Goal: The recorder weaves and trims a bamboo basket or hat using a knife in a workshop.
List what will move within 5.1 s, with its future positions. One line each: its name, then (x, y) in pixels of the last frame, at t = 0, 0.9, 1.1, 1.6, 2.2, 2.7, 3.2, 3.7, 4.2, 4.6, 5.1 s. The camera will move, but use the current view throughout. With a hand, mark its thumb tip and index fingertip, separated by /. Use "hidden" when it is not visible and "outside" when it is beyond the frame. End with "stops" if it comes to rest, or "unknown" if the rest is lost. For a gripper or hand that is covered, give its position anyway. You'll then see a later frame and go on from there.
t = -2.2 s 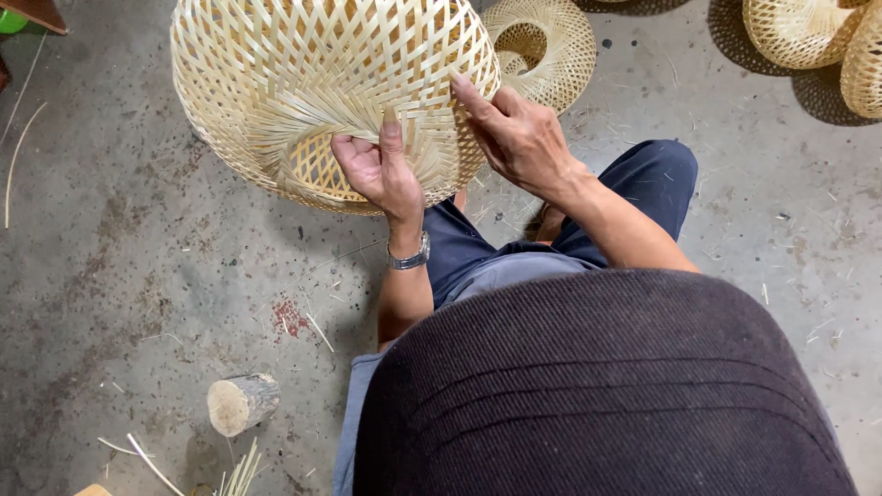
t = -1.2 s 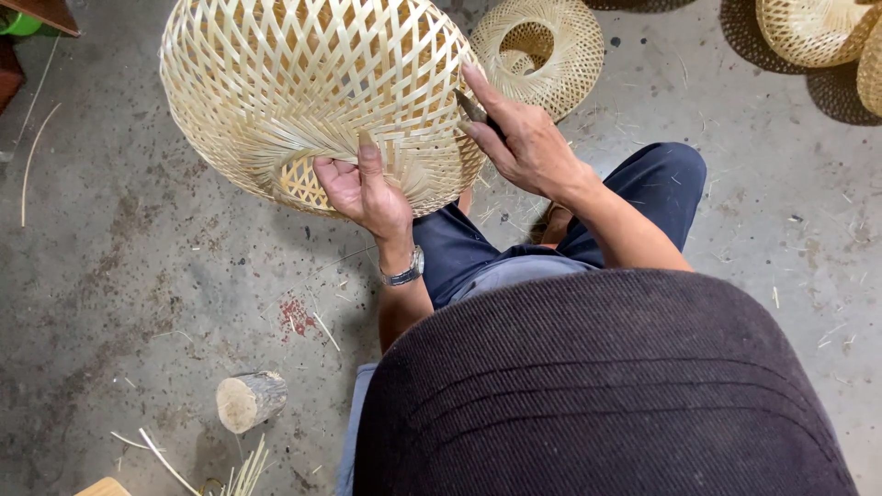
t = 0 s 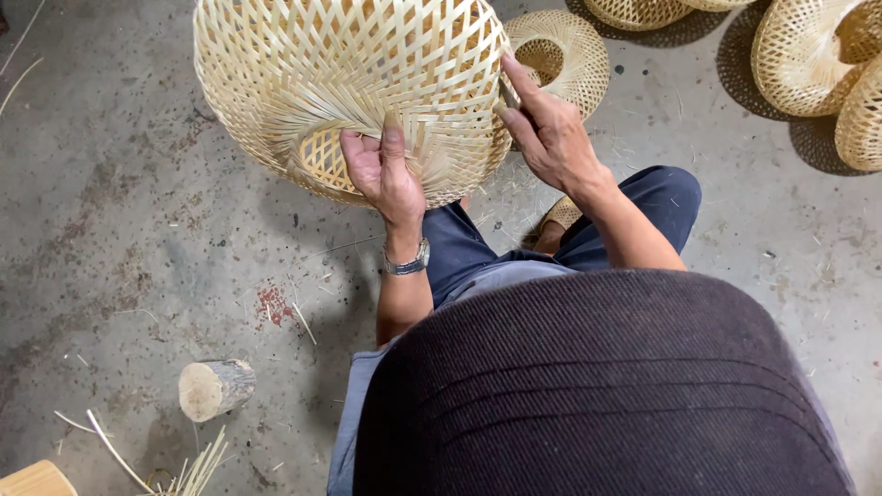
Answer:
large woven bamboo basket: (353, 85) (374, 88) (377, 91) (391, 92) (400, 94) (427, 79) (385, 66) (398, 66) (402, 69) (380, 61) (375, 61)
knife with wooden handle: (535, 132) (531, 157) (519, 152) (505, 158) (499, 163) (499, 224) (577, 137) (561, 156) (561, 182) (566, 203) (578, 204)
left hand: (389, 129)/(367, 108) (449, 134)/(393, 96) (453, 136)/(391, 98) (476, 138)/(419, 98) (478, 143)/(439, 104) (513, 134)/(461, 95) (453, 149)/(407, 87) (393, 90)/(410, 94) (399, 57)/(384, 46) (396, 71)/(371, 34) (404, 97)/(373, 52)
right hand: (502, 112)/(513, 47) (498, 144)/(504, 97) (473, 145)/(479, 81) (463, 153)/(457, 84) (457, 151)/(439, 100) (426, 240)/(374, 237) (515, 104)/(558, 1) (507, 129)/(548, 47) (528, 146)/(563, 90) (569, 150)/(561, 132) (565, 139)/(554, 106)

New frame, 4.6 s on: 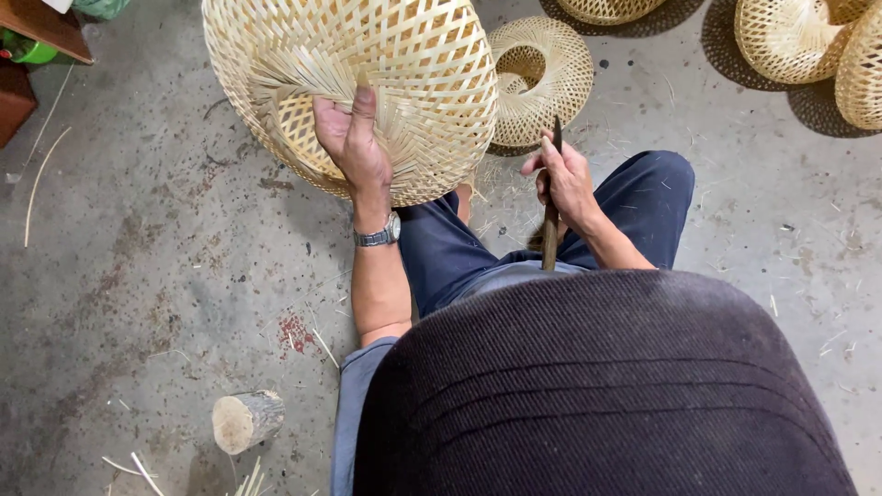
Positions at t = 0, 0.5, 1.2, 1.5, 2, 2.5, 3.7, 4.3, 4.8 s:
large woven bamboo basket: (350, 80) (345, 80) (371, 97) (387, 104) (389, 107) (376, 101) (386, 80) (383, 88) (386, 92)
knife with wooden handle: (553, 196) (559, 194) (545, 136) (548, 129) (537, 141) (554, 139) (548, 150) (552, 132) (548, 132)
left hand: (365, 88)/(340, 56) (376, 111)/(343, 72) (374, 134)/(348, 89) (377, 129)/(360, 88) (385, 129)/(366, 84) (400, 131)/(371, 92) (392, 118)/(360, 98) (383, 131)/(351, 108) (384, 140)/(359, 113)
right hand: (548, 143)/(540, 127) (537, 132)/(525, 102) (470, 145)/(463, 93) (473, 147)/(469, 98) (475, 151)/(466, 108) (513, 115)/(515, 74) (479, 128)/(488, 98) (494, 97)/(502, 68) (487, 102)/(489, 67)

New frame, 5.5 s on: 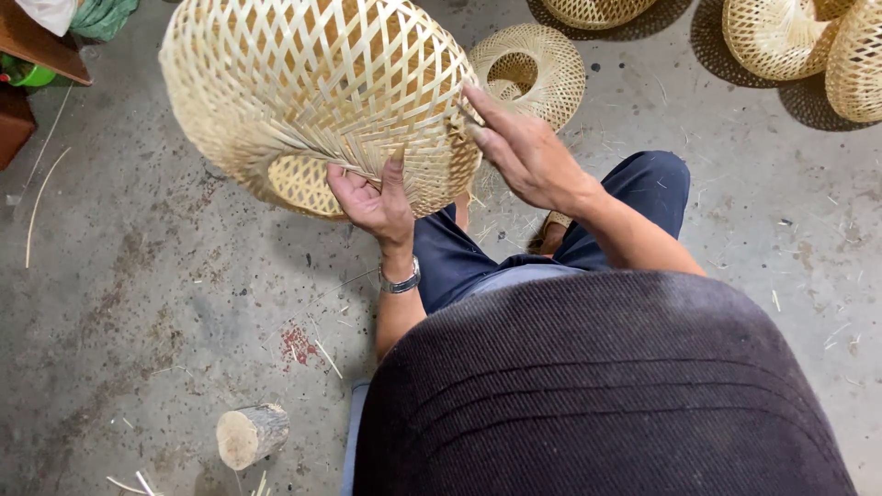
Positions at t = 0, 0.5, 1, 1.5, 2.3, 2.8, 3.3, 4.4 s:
large woven bamboo basket: (321, 102) (329, 107) (341, 113) (342, 116) (342, 119) (349, 116) (361, 113) (357, 112)
knife with wooden handle: (517, 158) (531, 176) (519, 156) (511, 153) (515, 151) (528, 131) (538, 151) (539, 111)
left hand: (396, 159)/(346, 140) (400, 162)/(350, 147) (413, 155)/(366, 136) (420, 151)/(374, 131) (418, 153)/(374, 132) (403, 178)/(366, 154) (350, 123)/(332, 93) (371, 145)/(347, 108)
right hand: (481, 126)/(472, 65) (479, 115)/(472, 73) (484, 138)/(478, 78) (443, 155)/(427, 94) (450, 151)/(435, 96) (480, 106)/(491, 45) (488, 125)/(499, 68) (467, 133)/(458, 92)

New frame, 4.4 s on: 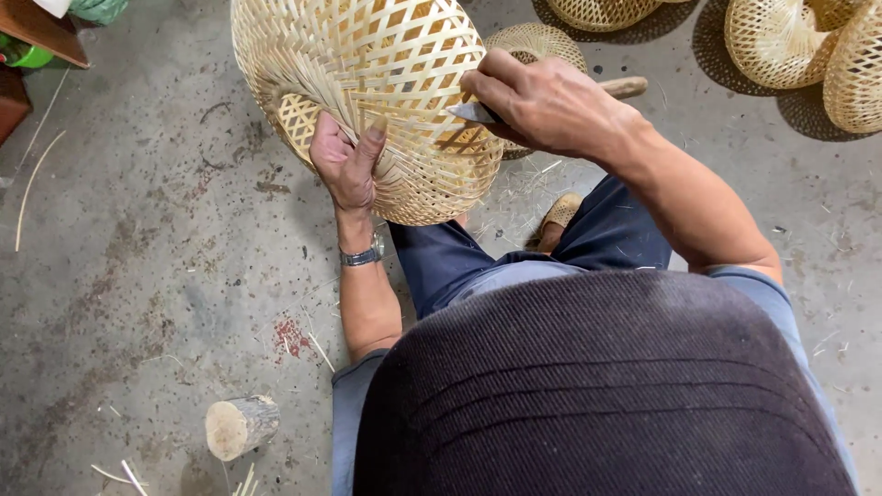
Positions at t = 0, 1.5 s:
large woven bamboo basket: (367, 94) (338, 70)
knife with wooden handle: (549, 99) (537, 129)
left hand: (379, 127)/(356, 90) (411, 145)/(373, 108)
right hand: (476, 119)/(469, 77) (490, 101)/(478, 54)

